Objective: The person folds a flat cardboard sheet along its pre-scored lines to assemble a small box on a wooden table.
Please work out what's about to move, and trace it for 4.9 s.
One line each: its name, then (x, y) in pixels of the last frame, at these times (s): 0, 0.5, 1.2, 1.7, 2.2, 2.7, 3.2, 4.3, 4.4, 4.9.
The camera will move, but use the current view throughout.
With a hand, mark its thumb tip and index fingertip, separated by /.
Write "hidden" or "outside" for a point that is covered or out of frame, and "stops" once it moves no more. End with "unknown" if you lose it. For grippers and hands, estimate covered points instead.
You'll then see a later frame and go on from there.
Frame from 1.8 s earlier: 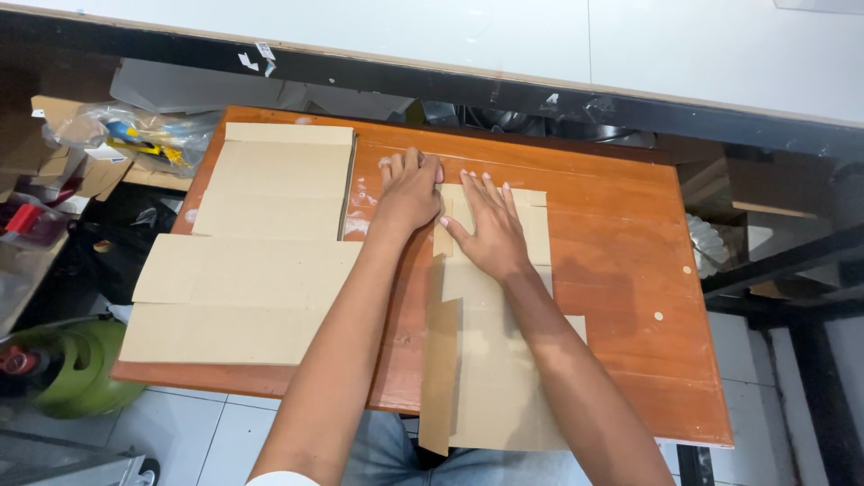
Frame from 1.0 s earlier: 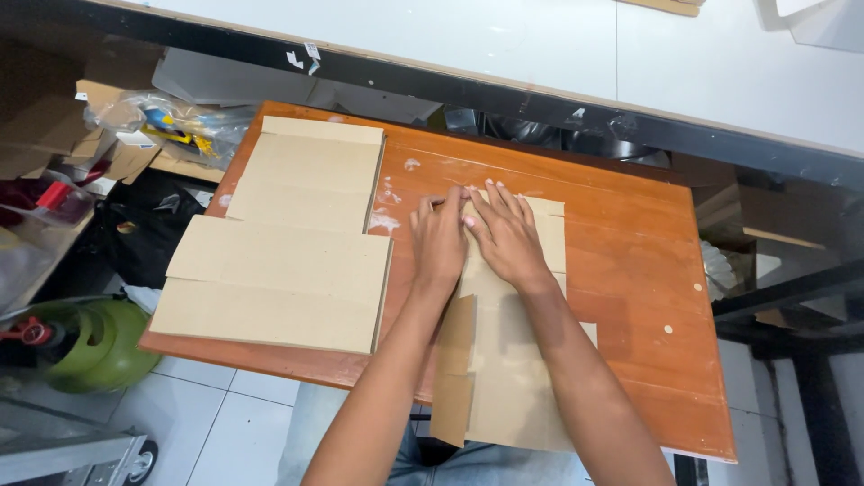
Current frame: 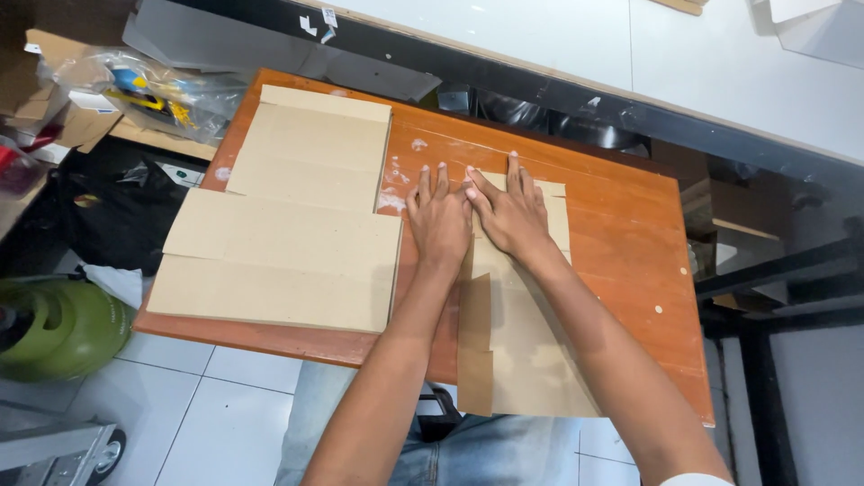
left hand: (469, 203)/(471, 185) (471, 200)/(473, 177) (467, 204)/(485, 171) (511, 215)/(502, 186) (512, 220)/(516, 200) (518, 224)/(527, 199) (525, 225)/(524, 204) (531, 225)/(536, 203) (533, 224)/(534, 204) (536, 232)/(537, 210)
right hand: (467, 189)/(469, 173) (562, 205)/(582, 182) (540, 214)/(559, 181) (546, 213)/(558, 180) (545, 210)/(552, 181) (535, 214)/(526, 205) (533, 209)/(534, 190) (539, 231)/(558, 196) (536, 233)/(540, 211) (542, 235)/(539, 216)

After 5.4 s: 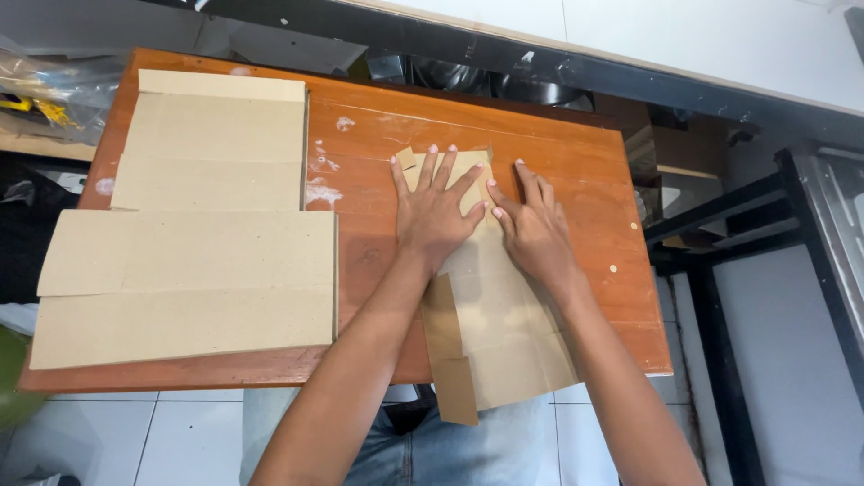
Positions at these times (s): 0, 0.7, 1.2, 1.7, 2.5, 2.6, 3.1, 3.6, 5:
brown cardboard box blank: (481, 279) (477, 277) (471, 278) (474, 275) (469, 278) (469, 280) (469, 279) (466, 280) (450, 281)
left hand: (488, 203)/(481, 171) (494, 204)/(481, 170) (492, 205)/(486, 177) (496, 225)/(496, 188) (494, 223)/(494, 190) (493, 224)/(493, 190) (493, 227)/(495, 196) (490, 225)/(491, 209) (487, 278)/(488, 244)
right hand: (497, 210)/(486, 189) (504, 270)/(510, 222) (494, 264)/(489, 237) (510, 246)/(502, 234) (503, 284)/(502, 256) (504, 294)/(503, 267) (517, 311)/(557, 252) (516, 298)/(547, 304) (483, 320)/(486, 304)

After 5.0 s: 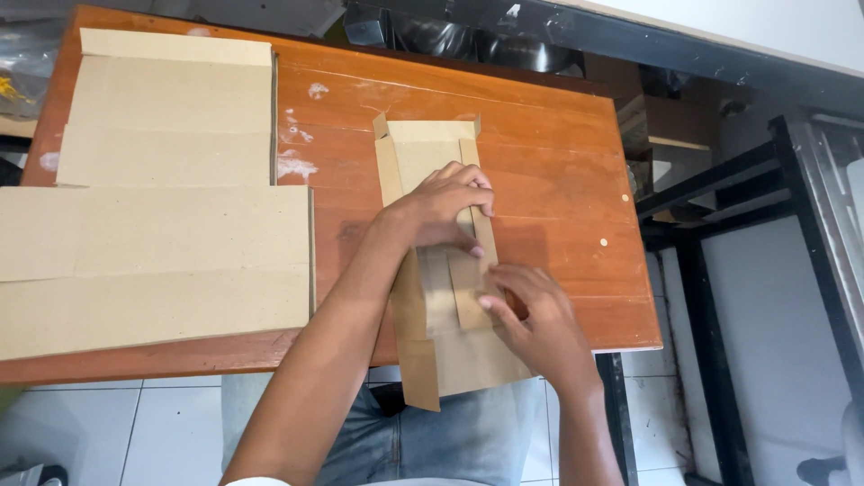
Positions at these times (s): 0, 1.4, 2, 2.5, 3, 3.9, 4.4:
brown cardboard box blank: (445, 261) (450, 258) (457, 254) (453, 248) (451, 235) (464, 241) (470, 248)
left hand: (483, 257)/(484, 221) (486, 250)/(489, 221) (511, 204)/(513, 192) (497, 406)/(512, 369) (492, 345)/(497, 313) (488, 349)/(485, 330) (504, 357)/(508, 311)
right hand: (482, 301)/(483, 284) (560, 367)/(592, 346) (541, 347)/(575, 325) (485, 382)/(491, 332) (518, 337)/(517, 314) (509, 395)/(503, 343) (575, 395)/(557, 382)

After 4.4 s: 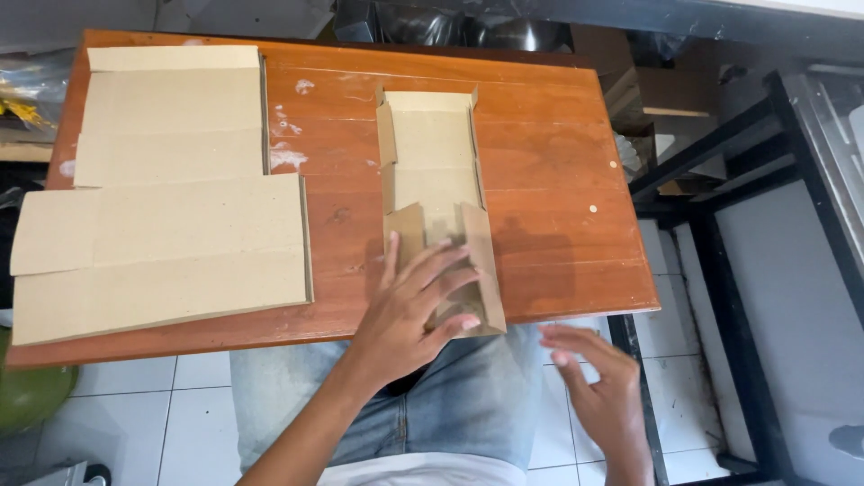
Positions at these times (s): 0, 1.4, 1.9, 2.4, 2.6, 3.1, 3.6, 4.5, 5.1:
brown cardboard box blank: (439, 219) (424, 202) (427, 188) (436, 183) (435, 184) (436, 202) (443, 216) (435, 233) (433, 238)
left hand: (477, 319)/(482, 278) (422, 290)/(401, 265) (417, 246)/(397, 160) (414, 218)/(391, 159) (386, 226)/(375, 154) (393, 220)/(342, 145) (388, 192)/(353, 139) (406, 222)/(380, 193) (380, 212)/(375, 185)
right hand: (553, 355)/(539, 346) (498, 257)/(481, 229) (490, 227)/(484, 181) (507, 234)/(492, 170) (503, 241)/(495, 175) (497, 223)/(503, 169) (479, 206)/(527, 148) (508, 196)/(524, 163) (503, 186)/(536, 139)

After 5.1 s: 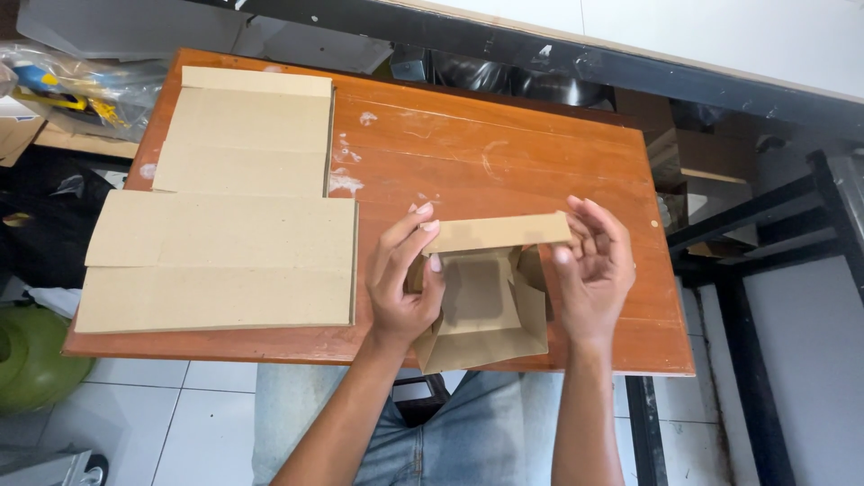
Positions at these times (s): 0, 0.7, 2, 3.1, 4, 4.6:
brown cardboard box blank: (483, 283) (494, 278) (503, 289) (494, 292) stops
left hand: (439, 254)/(438, 230) (443, 240)/(445, 201) (429, 304)/(474, 291) (432, 353)/(456, 345) (451, 330)/(456, 331) (459, 335)/(457, 325)
right hand: (554, 242)/(589, 202) (531, 337)/(532, 269) (539, 319)/(556, 267) (535, 321)/(555, 272) (557, 322)/(559, 291) (551, 325)/(556, 302)

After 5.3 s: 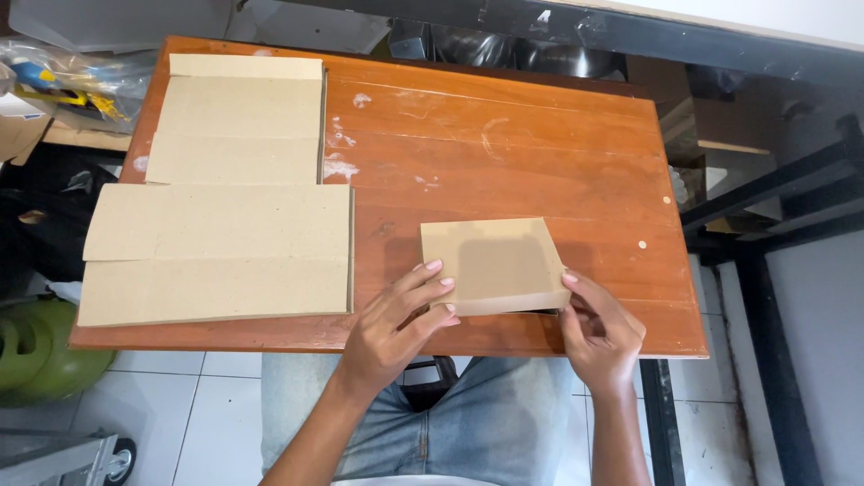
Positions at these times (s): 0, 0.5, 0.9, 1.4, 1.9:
left hand: (459, 314)/(457, 310) (453, 314)/(454, 302) (447, 315)/(454, 305) (459, 347)/(450, 215) (446, 326)/(457, 214)
right hand: (567, 299)/(571, 281) (561, 309)/(561, 297) (553, 315)/(557, 296) (548, 317)/(566, 236) (537, 310)/(531, 211)

